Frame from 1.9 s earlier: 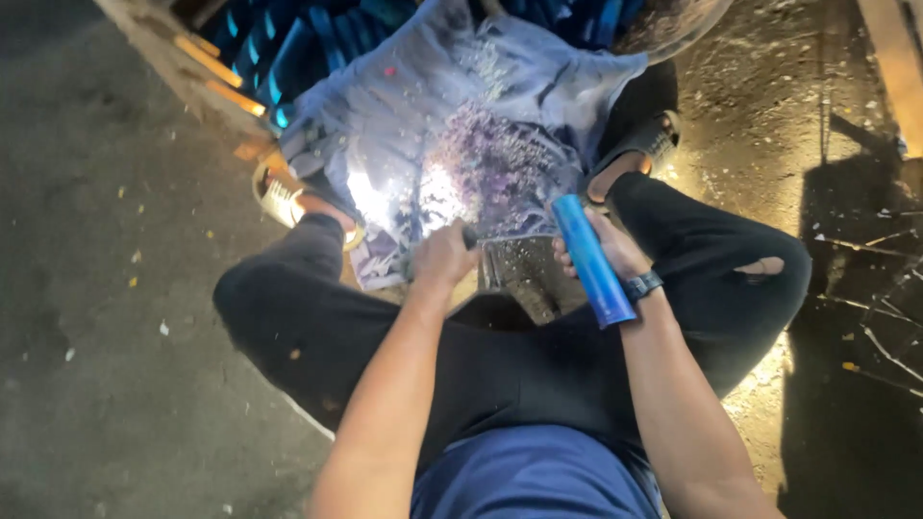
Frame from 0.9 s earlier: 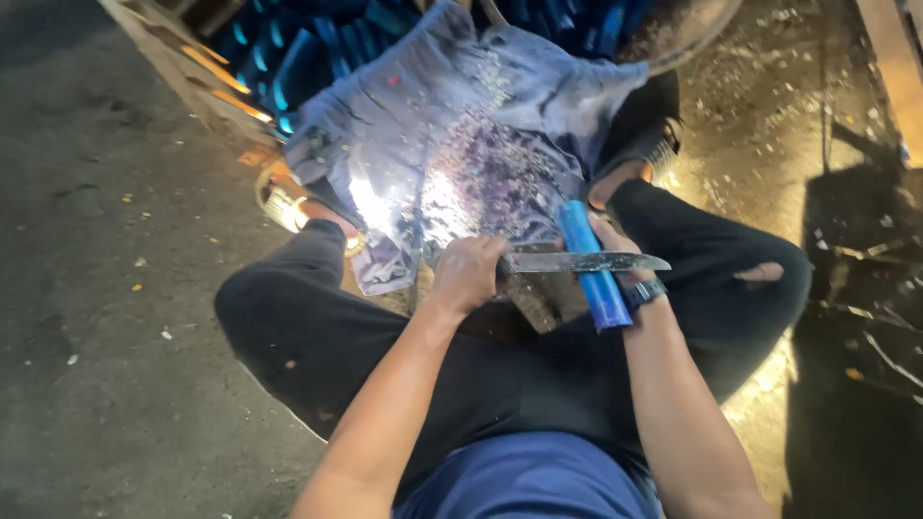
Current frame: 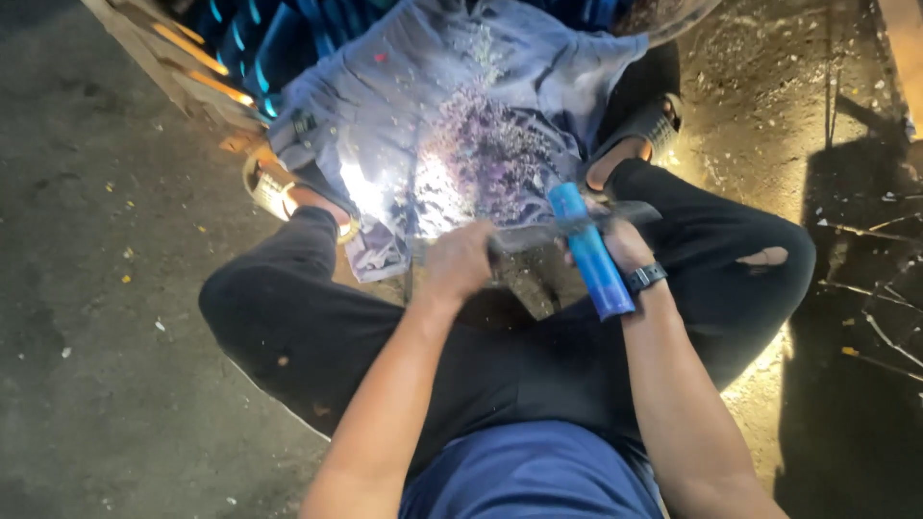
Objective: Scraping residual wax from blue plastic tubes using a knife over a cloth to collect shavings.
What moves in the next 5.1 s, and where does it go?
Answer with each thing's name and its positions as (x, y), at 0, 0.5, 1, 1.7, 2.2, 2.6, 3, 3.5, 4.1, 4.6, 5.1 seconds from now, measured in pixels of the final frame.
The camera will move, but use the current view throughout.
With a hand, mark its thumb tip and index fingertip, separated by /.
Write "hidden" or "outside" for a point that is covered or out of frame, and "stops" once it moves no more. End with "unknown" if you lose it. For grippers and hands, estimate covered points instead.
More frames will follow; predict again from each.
long knife with dark handle: (534, 234) (496, 212) (521, 218) (451, 175) (452, 160) (553, 247) (521, 207) (544, 234) (523, 213) (531, 223) (558, 251)
blue plastic tube: (590, 251) (594, 251) (598, 247) (547, 208) (531, 268) (570, 266) (587, 275) (579, 269) stops
left hand: (495, 248)/(490, 244) (479, 246)/(460, 231) (500, 252)/(481, 233) (470, 218)/(453, 213) (482, 221)/(483, 210) (509, 259)/(512, 239) (498, 239)/(479, 223) (503, 252)/(496, 234) (497, 252)/(485, 236) (491, 253)/(487, 229) (506, 250)/(511, 246)
right hand: (580, 202)/(564, 215) (578, 196)/(560, 208) (580, 196)/(557, 219) (594, 196)/(610, 185) (520, 249)/(508, 213) (570, 196)/(540, 215) (580, 209)/(562, 233) (573, 204)/(552, 226) (579, 201)/(555, 227) (572, 206)/(558, 231) (566, 203)/(545, 229)

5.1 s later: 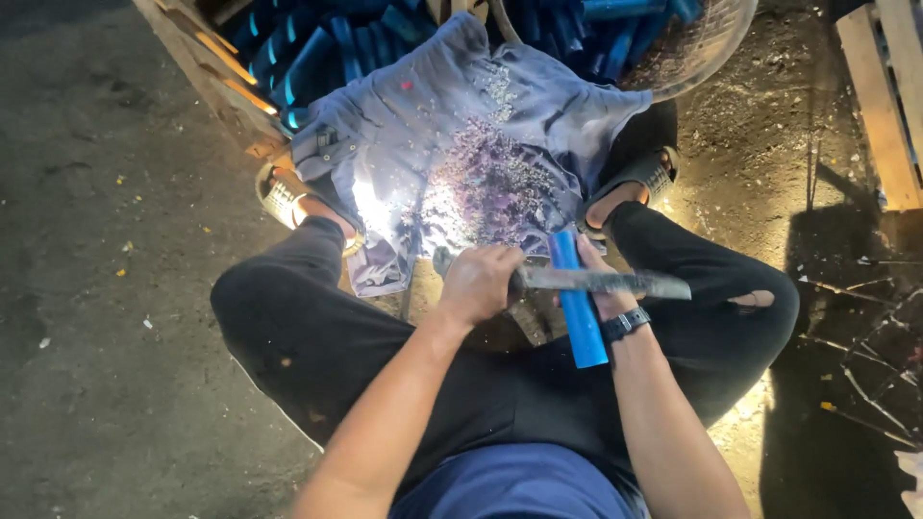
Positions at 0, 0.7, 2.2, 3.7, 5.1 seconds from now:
long knife with dark handle: (562, 278) (557, 282) (556, 272) (556, 278) (534, 246)
left hand: (512, 272)/(517, 269) (512, 272)/(516, 271) (508, 270)/(513, 265) (505, 272)/(512, 271) (501, 270)/(490, 254)
right hand: (573, 234)/(550, 257) (568, 233)/(548, 258) (573, 237)/(556, 230) (569, 230)/(551, 257) (572, 232)/(553, 254)

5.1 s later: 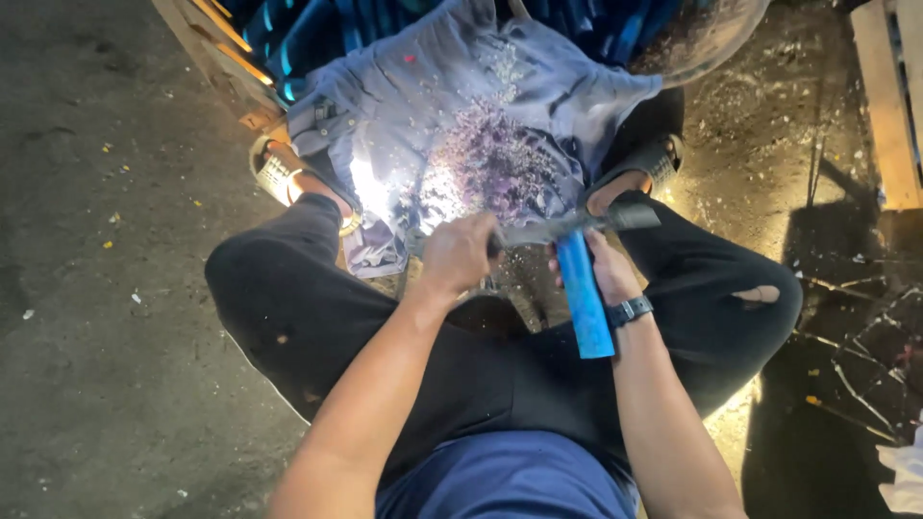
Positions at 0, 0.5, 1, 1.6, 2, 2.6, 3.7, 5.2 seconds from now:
long knife with dark handle: (537, 232) (561, 265) (535, 229) (551, 252) (550, 254) (525, 222) (550, 250) (570, 279)
left hand: (502, 256)/(491, 240) (513, 259)/(518, 253) (508, 260)/(499, 248) (517, 272)/(506, 247) (507, 258)/(511, 247) (500, 256)/(490, 235) (502, 254)/(509, 251) (517, 268)/(524, 262)
right hand: (576, 219)/(555, 241) (569, 212)/(553, 231) (581, 221)/(561, 227) (572, 225)/(557, 214) (574, 225)/(556, 236) stops

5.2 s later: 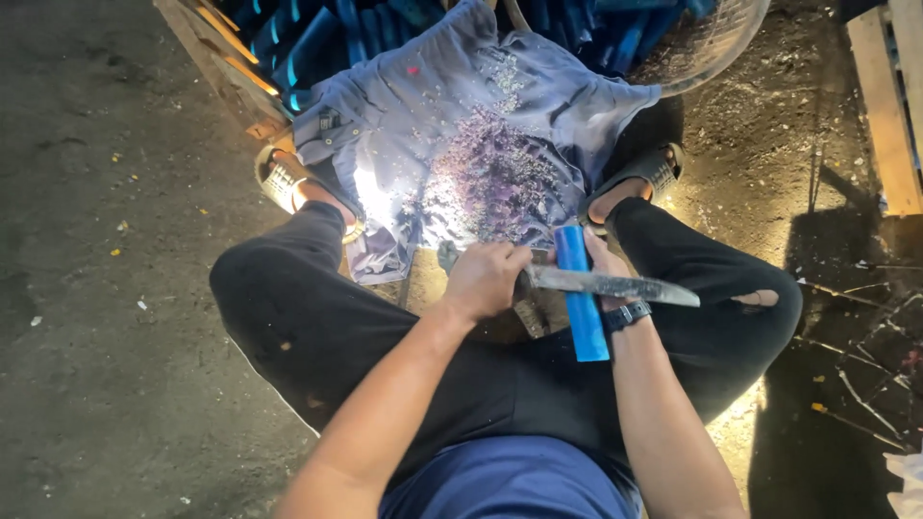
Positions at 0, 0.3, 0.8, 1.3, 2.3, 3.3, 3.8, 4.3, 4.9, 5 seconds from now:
long knife with dark handle: (570, 281) (554, 258) (561, 267) (534, 230) (557, 260) (491, 167) (481, 209) (492, 210) (535, 168) (530, 182)
blue plastic tube with wax patches: hidden hidden hidden hidden hidden outside outside outside (626, 260) (619, 273)
left hand: (517, 270)/(524, 263) (509, 261)/(509, 255) (513, 262)/(518, 262) (505, 262)/(492, 239) (512, 260)/(515, 257) (490, 194)/(478, 198) (467, 222)/(462, 228) (401, 183)/(390, 185) (540, 206)/(522, 196) (535, 223)/(507, 214)
right hand: (571, 214)/(553, 243) (581, 224)/(554, 227) (575, 215)/(552, 238) (578, 221)/(559, 241) (571, 207)/(550, 228) outside outside/(605, 8) outside (633, 211)/(593, 226) (625, 223)/(594, 238)

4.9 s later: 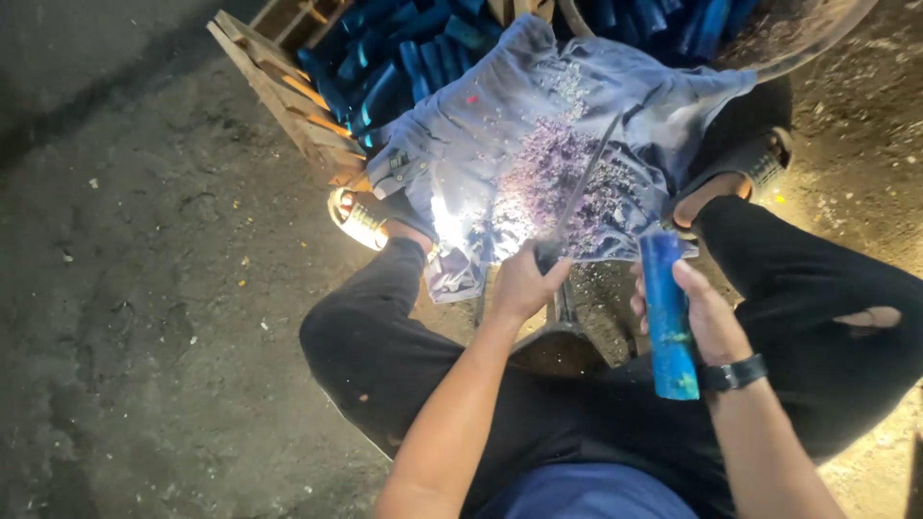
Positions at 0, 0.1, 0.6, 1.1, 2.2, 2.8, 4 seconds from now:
long knife with dark handle: (565, 219) (563, 233) (611, 320) (574, 262) (553, 252) (541, 275) (558, 257)
blue plastic tube with wax patches: (668, 314) (666, 324) (638, 319) (632, 313) (634, 311) (656, 323) (660, 318)
left hand: (572, 259)/(557, 245) (570, 276)/(545, 264) (557, 337)/(552, 304) (545, 295)/(532, 281) (541, 285)/(528, 274) (531, 301)/(530, 294) (552, 283)/(536, 272)
right hand: (673, 259)/(634, 273) (670, 267)/(640, 282) (639, 256)/(607, 263) (624, 253)/(605, 277) (623, 255)/(602, 249) (632, 257)/(607, 245) (627, 253)/(614, 270)

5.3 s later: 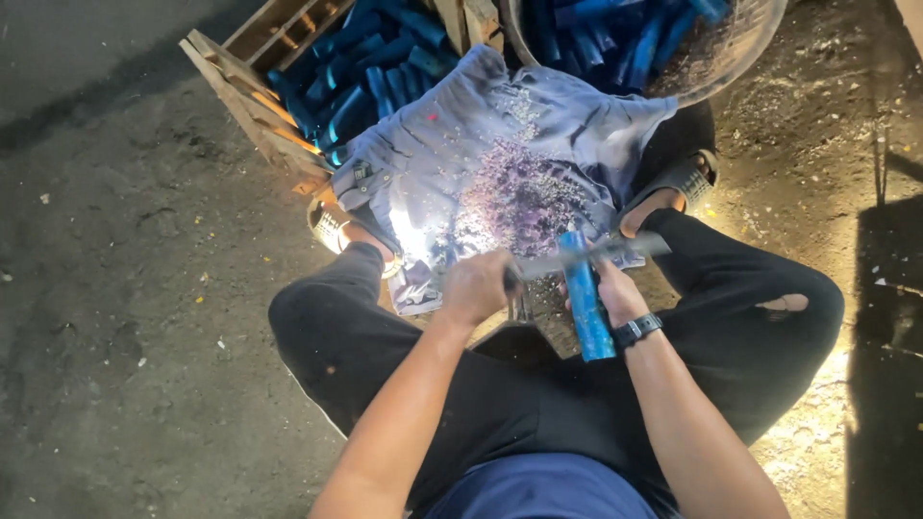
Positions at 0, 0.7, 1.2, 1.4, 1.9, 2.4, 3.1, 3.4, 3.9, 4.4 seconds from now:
long knife with dark handle: (552, 264) (528, 248) (556, 274) (546, 264) (538, 258) (569, 292) (560, 283) (545, 261) (564, 284) (532, 250)

